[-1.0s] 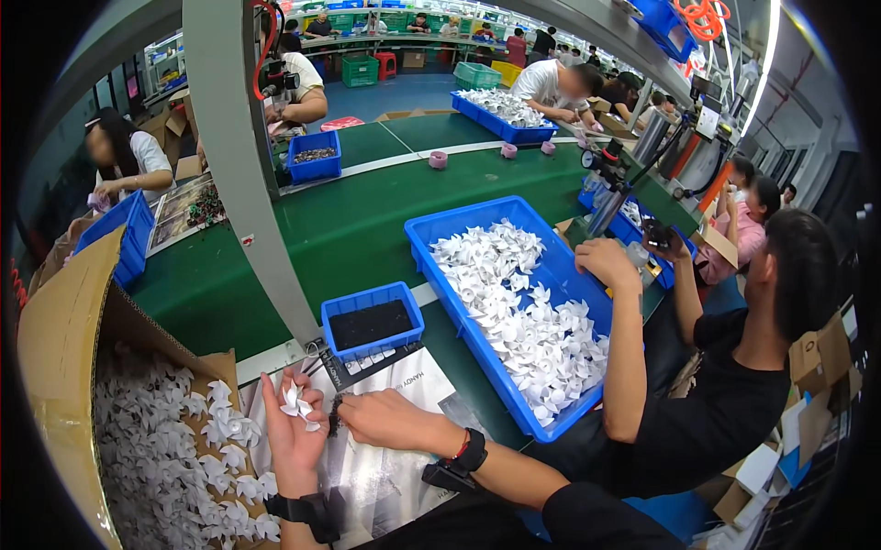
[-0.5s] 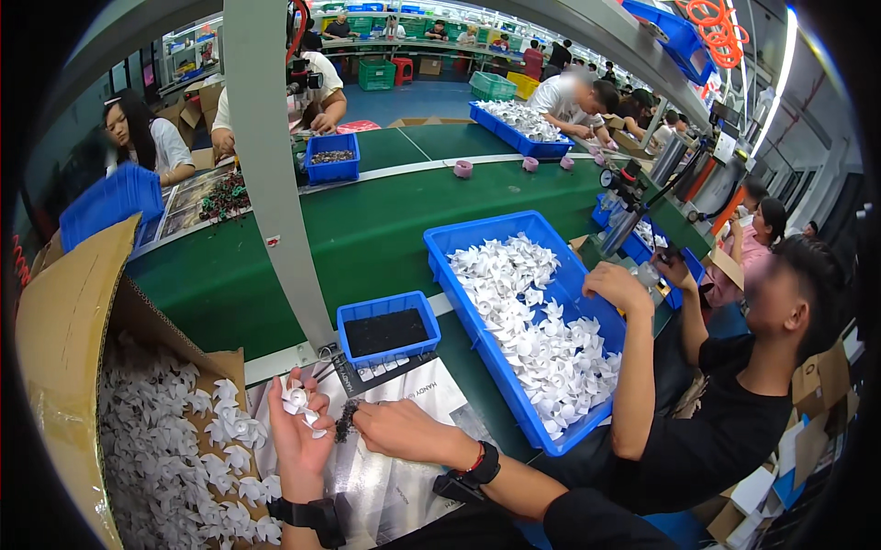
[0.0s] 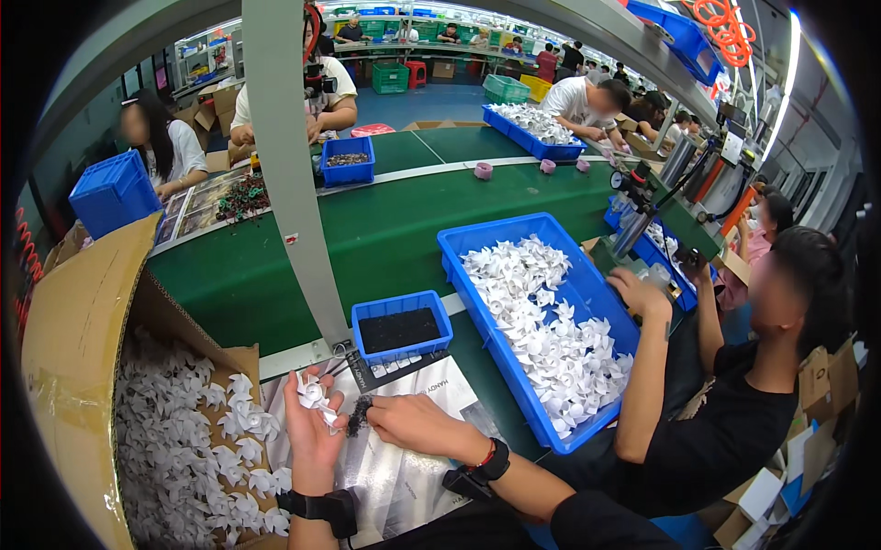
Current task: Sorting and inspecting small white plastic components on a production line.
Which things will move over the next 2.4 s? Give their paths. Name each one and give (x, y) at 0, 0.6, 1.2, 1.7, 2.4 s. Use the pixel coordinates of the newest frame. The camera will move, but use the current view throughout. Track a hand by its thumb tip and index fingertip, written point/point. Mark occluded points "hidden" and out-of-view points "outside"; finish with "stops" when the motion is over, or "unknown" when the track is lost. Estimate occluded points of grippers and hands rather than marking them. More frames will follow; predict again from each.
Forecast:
bunch of white plastic impellers: (317, 400) (328, 397) (296, 389) (350, 416) (360, 415)
left hand: (295, 372)/(316, 369) (298, 371)/(323, 374) (271, 369)/(293, 365) (321, 376)/(355, 388) (338, 378)/(364, 389)
right hand: (386, 425)/(386, 419) (391, 430)/(391, 420) (378, 432)/(378, 427) (360, 405)/(360, 404) (365, 404)/(366, 404)

